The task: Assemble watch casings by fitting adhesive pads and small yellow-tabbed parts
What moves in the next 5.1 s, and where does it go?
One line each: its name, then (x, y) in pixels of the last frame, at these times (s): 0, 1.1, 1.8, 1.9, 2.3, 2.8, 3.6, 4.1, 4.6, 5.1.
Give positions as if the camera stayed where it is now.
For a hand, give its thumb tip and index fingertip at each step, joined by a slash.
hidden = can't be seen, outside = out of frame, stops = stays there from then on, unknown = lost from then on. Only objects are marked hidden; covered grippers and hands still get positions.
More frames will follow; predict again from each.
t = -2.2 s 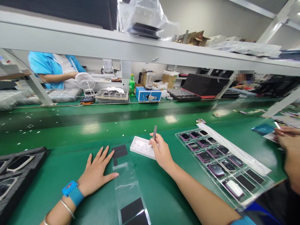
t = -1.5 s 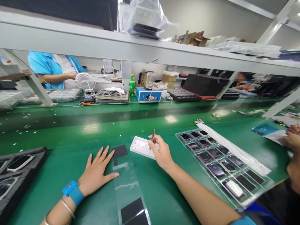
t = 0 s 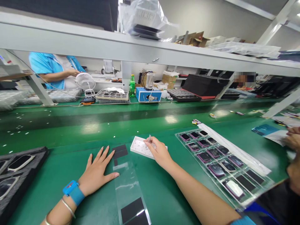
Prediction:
metal tweezers: (151, 140) (151, 139) (151, 139) (152, 139) (152, 139) (150, 139) (147, 141) (143, 141) (145, 139) (142, 145)
right hand: (147, 142)/(145, 143) (147, 142)/(146, 143) (147, 143)/(146, 144) (147, 142)/(147, 143) (147, 143)/(146, 144) (145, 145)/(145, 146) (144, 147)/(143, 149) (144, 148)/(147, 153) (146, 145)/(147, 149) (143, 151)/(145, 151)

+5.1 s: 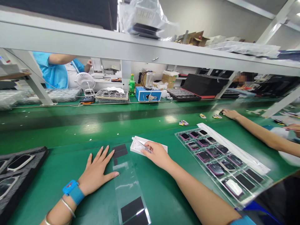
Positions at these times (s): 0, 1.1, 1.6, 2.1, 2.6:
metal tweezers: (142, 144) (142, 151) (148, 147) (144, 155) (142, 147)
shallow white tray: (146, 148) (147, 148) (154, 150) (150, 146) (141, 148)
right hand: (142, 151)/(144, 151) (145, 155)/(145, 153) (153, 154)/(155, 155) (152, 155)/(147, 156) (149, 148)/(142, 146)

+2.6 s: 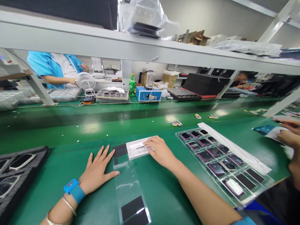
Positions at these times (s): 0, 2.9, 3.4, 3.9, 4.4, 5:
purple watch casing: hidden (105, 157) (108, 158) (111, 162) (112, 168) (113, 164)

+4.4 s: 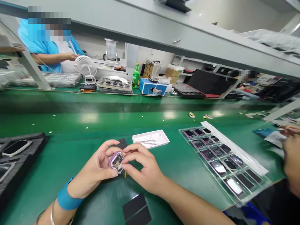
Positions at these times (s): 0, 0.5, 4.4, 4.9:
purple watch casing: (117, 162) (118, 158) (111, 155) (117, 168)
left hand: (119, 170)/(119, 143) (120, 165)/(118, 144) (111, 158)/(112, 145) (122, 168)/(126, 163)

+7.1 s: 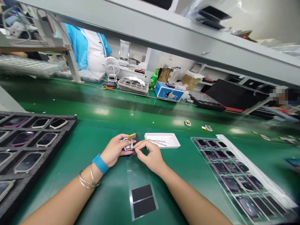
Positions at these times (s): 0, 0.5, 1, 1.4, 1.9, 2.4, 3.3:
purple watch casing: (128, 145) (131, 152) (131, 151) (131, 152) (131, 151) (131, 150) (132, 146)
left hand: (133, 141)/(131, 138) (140, 147)/(137, 146) (138, 146)/(135, 144) (140, 146)/(137, 145) (140, 146)/(137, 145) (139, 147)/(138, 144) (134, 149)/(138, 139)
right hand: (138, 150)/(138, 152) (137, 151)/(139, 150) (139, 148)/(140, 151) (137, 150)/(140, 148) (136, 152)/(138, 150) (141, 143)/(141, 143) (139, 149)/(134, 149)

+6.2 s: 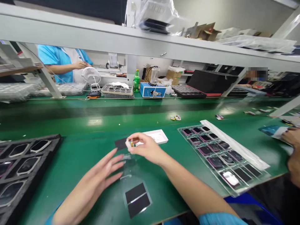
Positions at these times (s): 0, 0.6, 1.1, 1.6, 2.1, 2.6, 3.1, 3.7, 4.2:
white watch casing: (131, 144) (119, 150) (121, 151) (126, 158) (126, 159) (125, 156) (125, 154) (127, 155) (114, 151)
left hand: (115, 159)/(121, 150) (118, 152)/(119, 140) (122, 152)/(121, 146) (130, 159)/(129, 151) (131, 160)/(132, 152) (124, 158)/(127, 146) (125, 154)/(128, 144) (125, 154)/(129, 144) (122, 153)/(119, 141)
right hand: (131, 149)/(129, 139) (131, 155)/(129, 155) (128, 157)/(130, 149) (132, 154)/(128, 150) (130, 153)/(127, 151) (127, 160)/(121, 162) (128, 160)/(128, 147) (125, 164)/(126, 143) (130, 148)/(130, 142)

